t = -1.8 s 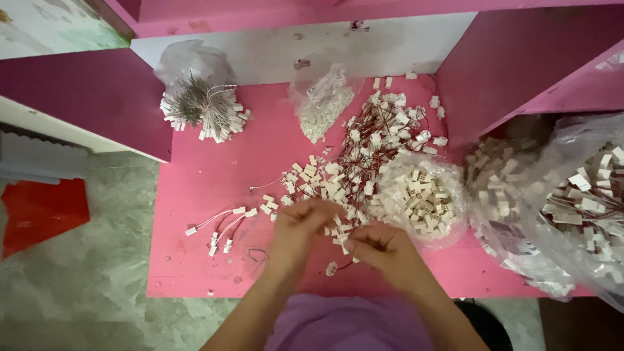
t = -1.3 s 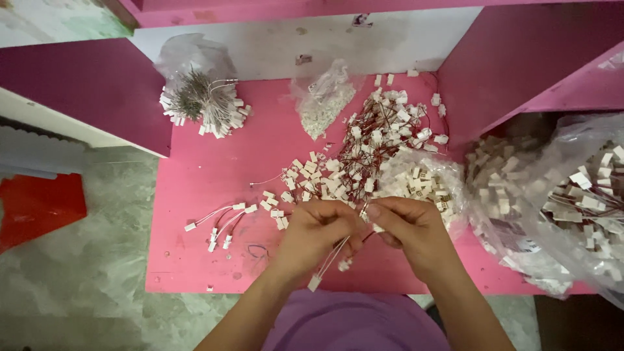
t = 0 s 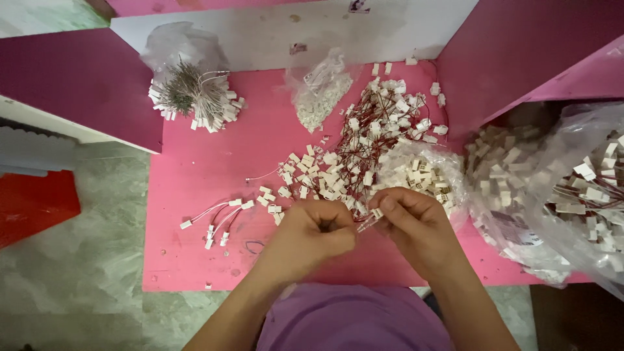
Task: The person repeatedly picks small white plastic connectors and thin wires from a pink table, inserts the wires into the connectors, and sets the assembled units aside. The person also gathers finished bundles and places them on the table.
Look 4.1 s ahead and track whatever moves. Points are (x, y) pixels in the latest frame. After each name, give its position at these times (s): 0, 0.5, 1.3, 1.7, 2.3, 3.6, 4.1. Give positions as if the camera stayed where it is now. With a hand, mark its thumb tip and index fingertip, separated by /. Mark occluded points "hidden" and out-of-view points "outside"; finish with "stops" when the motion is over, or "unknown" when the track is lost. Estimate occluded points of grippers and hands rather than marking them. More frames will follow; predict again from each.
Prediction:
white wire pair with plug: (359, 228) (357, 223) (290, 273) (299, 270) (334, 246) (343, 263) (345, 212)
small white connector housing: (376, 213) (366, 218) hidden hidden (358, 222) (353, 222) (364, 207)
left hand: (352, 239)/(348, 244) (352, 236)/(347, 239) (343, 225)/(340, 233) (351, 223)/(346, 231) (275, 159)/(276, 156) (343, 215)/(346, 203) (355, 217)/(358, 199)
right hand: (389, 202)/(376, 205) (375, 211)/(367, 212) (355, 215)/(349, 214) (361, 211)/(354, 211) (363, 211)/(358, 215) (358, 210)/(350, 213) (375, 198)/(366, 199)

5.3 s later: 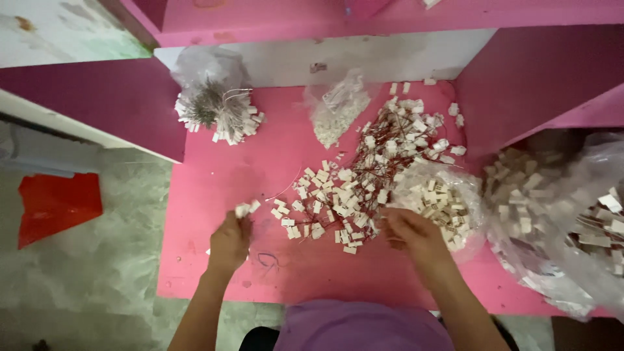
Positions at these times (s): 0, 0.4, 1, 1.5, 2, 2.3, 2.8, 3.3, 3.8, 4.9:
large bundle of white wires with connectors: (222, 110) (222, 110) (222, 110) (231, 95) (247, 94) (260, 128) (360, 215) (376, 229) (377, 233) (385, 238)
thin rubber band: hidden hidden hidden hidden hidden hidden (366, 200) (380, 215) (379, 216) (369, 226)
left hand: (248, 222)/(241, 221) (365, 235)/(359, 209) (307, 191)/(303, 176) (244, 100)/(224, 100) (264, 104)/(246, 93) (247, 113)/(250, 119) (355, 190)/(353, 203) (364, 217)/(364, 211) (362, 222)/(365, 210) (354, 231)/(356, 232)
right hand: (392, 217)/(381, 213) (363, 216)/(351, 230) unknown

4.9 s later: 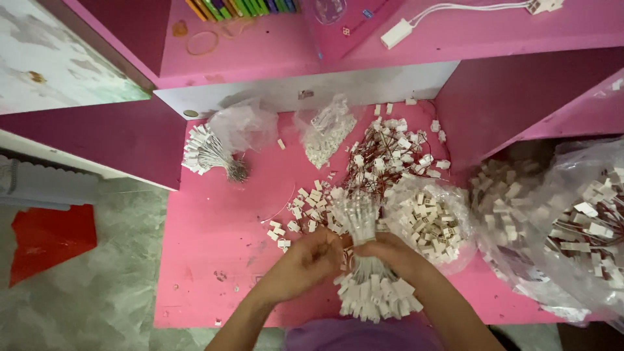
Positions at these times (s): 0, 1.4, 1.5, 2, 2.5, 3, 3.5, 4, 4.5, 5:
large bundle of white wires with connectors: (368, 253) (381, 286) (388, 278) (383, 258) (384, 262) (382, 262) (374, 266) (368, 288) (370, 287) (365, 283)
thin rubber band: (349, 244) hidden hidden (340, 226) (342, 231) (346, 241) hidden hidden hidden (348, 268)
left hand: (336, 249)/(337, 251) (323, 206)/(318, 212) (333, 223)/(332, 227) (301, 212)/(303, 224) (310, 214)/(312, 224) (342, 249)/(343, 238) (341, 262)/(345, 255) (336, 210)/(331, 207) (311, 196)/(314, 200) (353, 246)/(356, 247)
right hand: (361, 249)/(353, 249) (374, 306)/(358, 302) (386, 290)/(370, 294) (375, 250)/(353, 243) (378, 253)/(364, 260) (373, 251)/(352, 234) (366, 258)/(354, 245) (359, 293)/(358, 273) (362, 303)/(348, 277) (365, 295)/(348, 275)

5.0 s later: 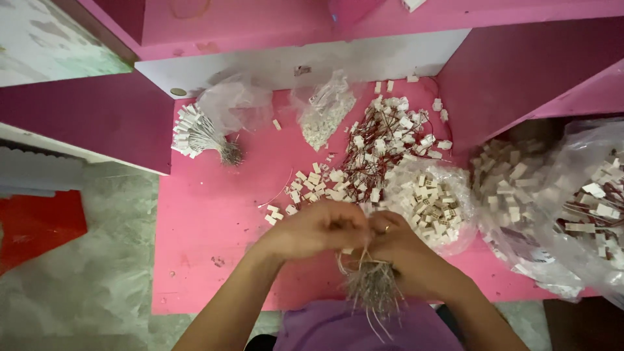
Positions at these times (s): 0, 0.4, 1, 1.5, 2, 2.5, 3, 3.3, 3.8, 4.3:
large bundle of white wires with connectors: (375, 273) (401, 265) (392, 251) (393, 260) (389, 235) (357, 234) (242, 254) (230, 255) (234, 245) (219, 245)
heap of red wires with white connectors: (382, 142) (382, 142) (382, 142) (382, 142) (382, 142) (382, 142) (382, 142) (382, 142) (358, 140) (372, 131)
thin rubber band: (353, 257) (356, 239) (361, 210) hidden hidden hidden hidden hidden hidden hidden
left hand: (358, 235)/(360, 236) (330, 213)/(325, 222) (332, 193)/(343, 180) (328, 199)/(341, 179) (268, 154)/(266, 134) (366, 261)/(360, 219) (251, 244)/(253, 250) (236, 247)/(231, 250) (240, 232)/(203, 213) (246, 235)/(222, 209)
right hand: (369, 283)/(352, 264) (382, 273)/(369, 245) (393, 247)/(368, 226) (398, 246)/(356, 222) (383, 212)/(372, 209) (351, 215)/(341, 210) (339, 237)/(344, 215) (377, 211)/(375, 198) (335, 194)/(331, 170) (361, 194)/(348, 161)

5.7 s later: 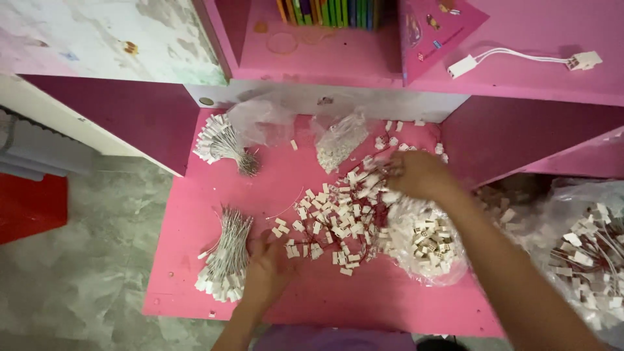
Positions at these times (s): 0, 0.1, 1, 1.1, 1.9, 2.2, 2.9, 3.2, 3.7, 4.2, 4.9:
heap of red wires with white connectors: (385, 175) (371, 195) (361, 200) (361, 200) (368, 194) (361, 194) (360, 190) (364, 186) (388, 175) stops
left hand: (294, 259)/(283, 236) (297, 266)/(287, 241) (292, 264)/(286, 236) (290, 256)/(289, 234) (359, 209)/(359, 201) (346, 199)/(349, 188) (306, 206)/(310, 198) (316, 204)/(318, 194) (335, 224)/(338, 203) (365, 207)/(358, 181) (361, 189)/(358, 164)
right hand: (387, 185)/(388, 165) (368, 205)/(369, 188) (325, 253)/(323, 247) (327, 244)/(321, 229) (379, 194)/(385, 187) (364, 183)/(376, 153) (365, 200)/(352, 160) (385, 187)/(373, 157) (417, 174)/(426, 143) (406, 163)/(418, 140) (390, 172)/(416, 142)

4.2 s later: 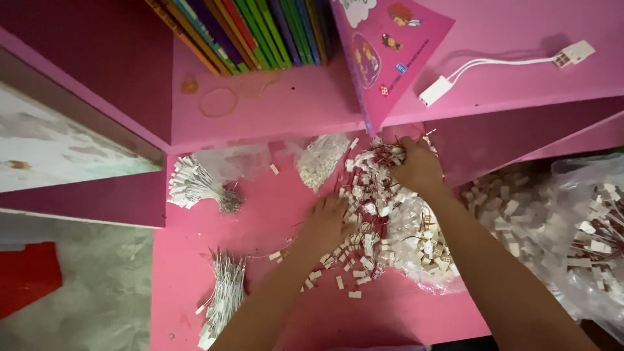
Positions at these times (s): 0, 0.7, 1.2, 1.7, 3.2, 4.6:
heap of red wires with white connectors: (376, 183) (376, 186) (375, 183) (354, 201) (366, 205) (362, 202)
left hand: (357, 225)/(345, 197) (350, 206)/(342, 180) (339, 177)/(347, 167) (337, 166)/(341, 151) (287, 176)/(284, 171) (308, 283)/(304, 260)
right hand: (391, 173)/(400, 145) (378, 181)/(399, 144) (382, 152)/(395, 118) (378, 130)/(391, 105) (391, 212)/(388, 198) (344, 151)/(351, 155)

